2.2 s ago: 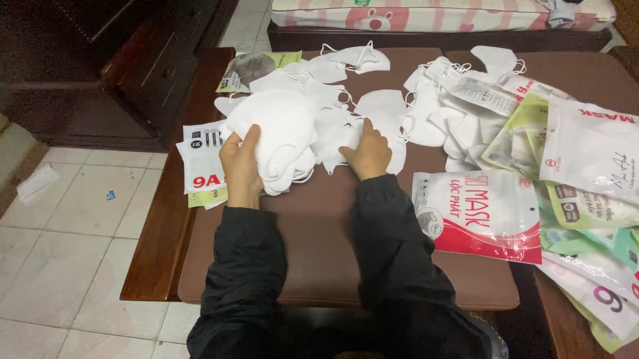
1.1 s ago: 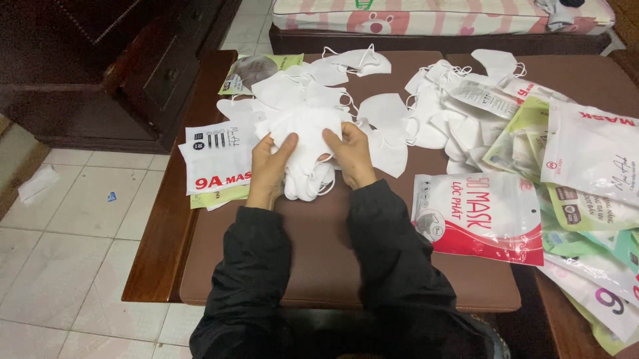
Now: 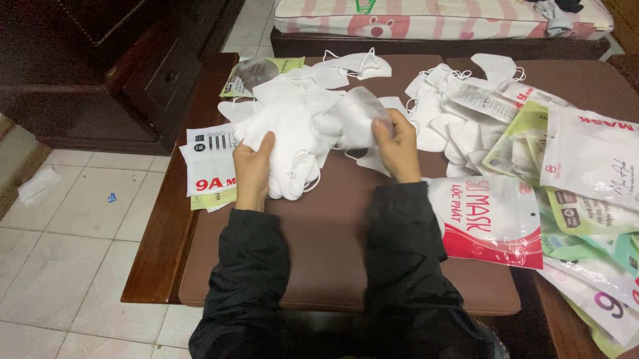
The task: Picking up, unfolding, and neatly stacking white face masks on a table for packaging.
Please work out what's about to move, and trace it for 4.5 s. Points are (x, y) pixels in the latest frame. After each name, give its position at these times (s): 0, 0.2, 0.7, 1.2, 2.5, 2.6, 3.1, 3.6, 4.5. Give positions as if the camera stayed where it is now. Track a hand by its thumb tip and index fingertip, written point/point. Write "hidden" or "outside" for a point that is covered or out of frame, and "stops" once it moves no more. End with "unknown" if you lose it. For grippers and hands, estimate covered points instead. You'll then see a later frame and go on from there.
stack of white face masks: (283, 145) (298, 161) (243, 130) (269, 134) (342, 129) (336, 135) (318, 151) (330, 138) (332, 136)
white face mask: (357, 118) (321, 159) (235, 120) hidden hidden hidden hidden hidden hidden
left hand: (271, 130)/(266, 125) (278, 136)/(283, 143) (218, 125)/(221, 127) (245, 122)/(246, 124) (291, 141)/(303, 133) (293, 138)/(302, 129) (291, 138)/(297, 133) (288, 136)/(295, 134) (294, 134)/(299, 131)
right hand: (378, 121)/(373, 117) (336, 150)/(337, 141) (308, 171)/(313, 139) (335, 139)/(335, 132) (373, 121)/(362, 107) (365, 123)/(356, 117) (351, 126)/(347, 125) (371, 118)/(365, 119) (389, 109)/(383, 110)

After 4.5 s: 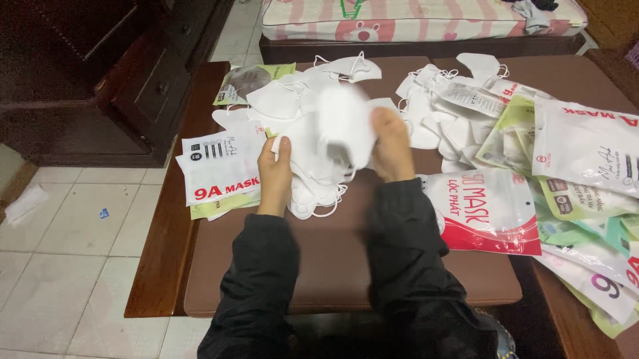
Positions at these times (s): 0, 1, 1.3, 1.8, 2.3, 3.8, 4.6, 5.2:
stack of white face masks: (324, 140) (301, 152) (294, 155) (215, 140) (205, 138) (265, 137) (331, 150) (319, 144)
white face mask: (382, 106) (380, 102) (292, 131) (205, 133) hidden hidden hidden hidden
left hand: (287, 139)/(292, 136) (289, 142)/(290, 135) (274, 126)/(279, 127) (193, 137)/(191, 140) (181, 132)/(183, 137) (250, 131)/(194, 101) (300, 125)/(304, 112) (296, 140)/(303, 128)
right hand: (378, 110)/(373, 111) (385, 122)/(384, 117) (307, 157)/(301, 152) (309, 129)/(319, 113) (257, 118)/(282, 74) (362, 154)/(362, 142) (368, 127)/(367, 122) (366, 170)/(359, 145)

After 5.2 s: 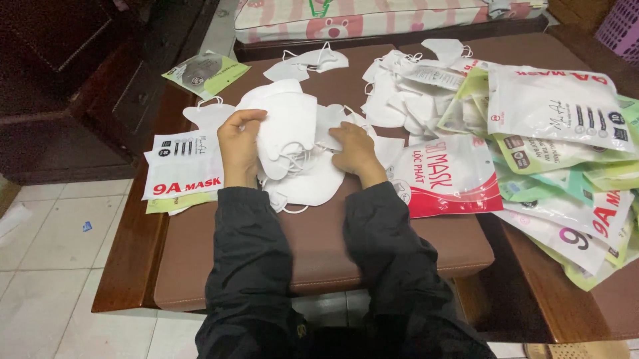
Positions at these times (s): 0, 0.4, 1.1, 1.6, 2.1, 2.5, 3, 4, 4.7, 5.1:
stack of white face masks: (283, 128) (272, 124) (259, 123) (251, 118) (254, 122) (258, 124) (268, 127) (274, 133) (290, 142) (289, 140)
white face mask: (334, 125) (344, 93) (269, 127) (259, 124) (261, 126) (265, 128) (273, 128) hidden hidden hidden
white face mask: (312, 182) (312, 182) (312, 182) (285, 185) (309, 170) (294, 180) (310, 164) (306, 147) (287, 145) (283, 143)
left hand: (259, 125)/(264, 112) (248, 118)/(254, 104) (233, 109)/(230, 105) (221, 105)/(218, 103) (226, 107)/(223, 104) (232, 108)/(228, 105) (245, 110)/(243, 103) (261, 112)/(262, 111) (277, 119)/(274, 117) (264, 117)/(261, 116)
right hand: (340, 157)/(331, 132) (373, 98)/(374, 92) (310, 169)/(317, 140) (299, 203)/(295, 168) (309, 206)/(289, 176) (315, 178)/(311, 172) (336, 128)/(334, 119) (345, 118)/(350, 114) (343, 138)/(342, 130) (328, 170)/(333, 153)

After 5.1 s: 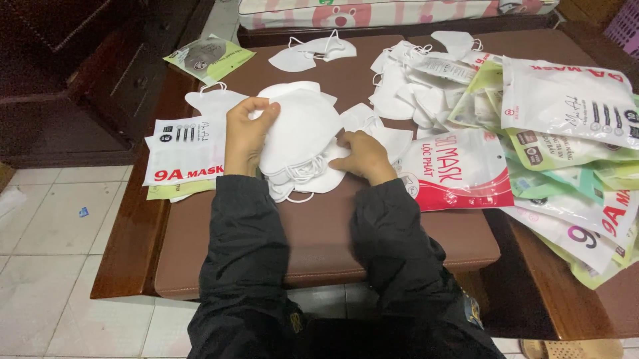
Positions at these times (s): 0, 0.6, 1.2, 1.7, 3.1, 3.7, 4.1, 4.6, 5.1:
stack of white face masks: (298, 130) (298, 131) (309, 136) (305, 142) (307, 146) (298, 141) (279, 112) (264, 109) (300, 131)
white face mask: (329, 170) (357, 90) (327, 146) (320, 151) (316, 154) (301, 136) (282, 115) (264, 109) hidden
white face mask: hidden hidden hidden hidden hidden hidden (314, 162) (342, 106) (312, 131)
left hand: (272, 104)/(269, 103) (280, 108)/(274, 108) (302, 117)/(297, 112) (303, 117)/(297, 90) (301, 119)/(311, 113) (278, 112)/(277, 110) (248, 97)/(223, 59) (251, 101)/(256, 86) (282, 92)/(291, 96)
right hand: (336, 162)/(341, 145) (390, 97)/(414, 85) (337, 128)/(349, 115) (322, 131)/(332, 103) (336, 113)/(343, 114) (347, 116)/(348, 113) (322, 146)/(332, 131) (374, 99)/(373, 96) (338, 114)/(339, 108)

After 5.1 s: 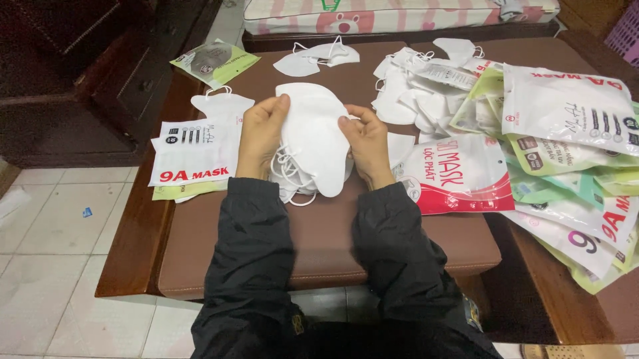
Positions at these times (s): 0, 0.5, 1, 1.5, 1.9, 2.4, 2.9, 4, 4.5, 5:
stack of white face masks: (305, 135) (295, 128) (296, 121) (263, 101) (266, 108) (280, 119) (313, 134) (319, 139) (253, 105) (253, 105)
white face mask: (316, 135) (322, 128) (299, 119) (266, 99) (268, 108) (281, 117) hidden hidden hidden hidden
white face mask: hidden hidden hidden (318, 150) (343, 105) (341, 111) (318, 124) (321, 134) (255, 103) (255, 104)
left hand: (288, 96)/(296, 101) (277, 103)/(265, 70) (263, 100)/(263, 98) (230, 95)/(232, 94) (233, 98)/(237, 82) (259, 104)/(256, 91) (292, 105)/(298, 105) (319, 113)/(303, 74) (230, 98)/(228, 83) (229, 98)/(228, 82)
right hand: (342, 118)/(343, 113) (360, 111)/(358, 109) (348, 111)/(345, 111) (317, 150)/(336, 130) (370, 105)/(371, 104) (372, 103)/(375, 97) (354, 108)/(356, 96) (361, 114)/(357, 112) (313, 142)/(331, 125) (313, 152)/(337, 121)

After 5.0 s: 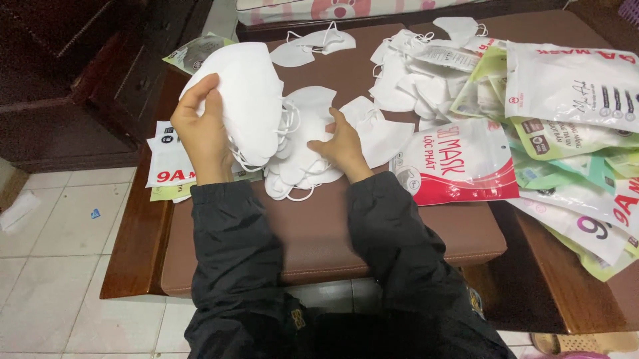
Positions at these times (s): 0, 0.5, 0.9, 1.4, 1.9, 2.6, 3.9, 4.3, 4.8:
stack of white face masks: (242, 100) (244, 102) (260, 104) (287, 108) (249, 105) (286, 118) (266, 113) (276, 117) (295, 126)
white face mask: (244, 98) (246, 99) (262, 101) hidden hidden hidden hidden hidden hidden
white face mask: (308, 138) (320, 106) (346, 72) (291, 101) (251, 98) hidden hidden hidden hidden
white face mask: hidden hidden hidden hidden (315, 136) (301, 99) (268, 103) (278, 103) hidden
white face mask: hidden hidden hidden hidden hidden hidden (332, 118) (345, 92) (303, 107)
left hand: (216, 93)/(214, 77) (226, 95)/(226, 78) (246, 94)/(249, 77) (264, 93)/(262, 93) (229, 96)/(224, 81) (272, 86)/(268, 87) (242, 102)/(244, 88) (259, 88)/(258, 95) (297, 97)/(290, 94)
right hand: (309, 144)/(333, 111) (348, 102)/(350, 99) (377, 94)/(375, 94) (335, 104)/(334, 102) (327, 132)/(328, 127) (336, 108)/(333, 106) (353, 109)/(356, 106) (366, 96)/(367, 96) (323, 110)/(328, 109)

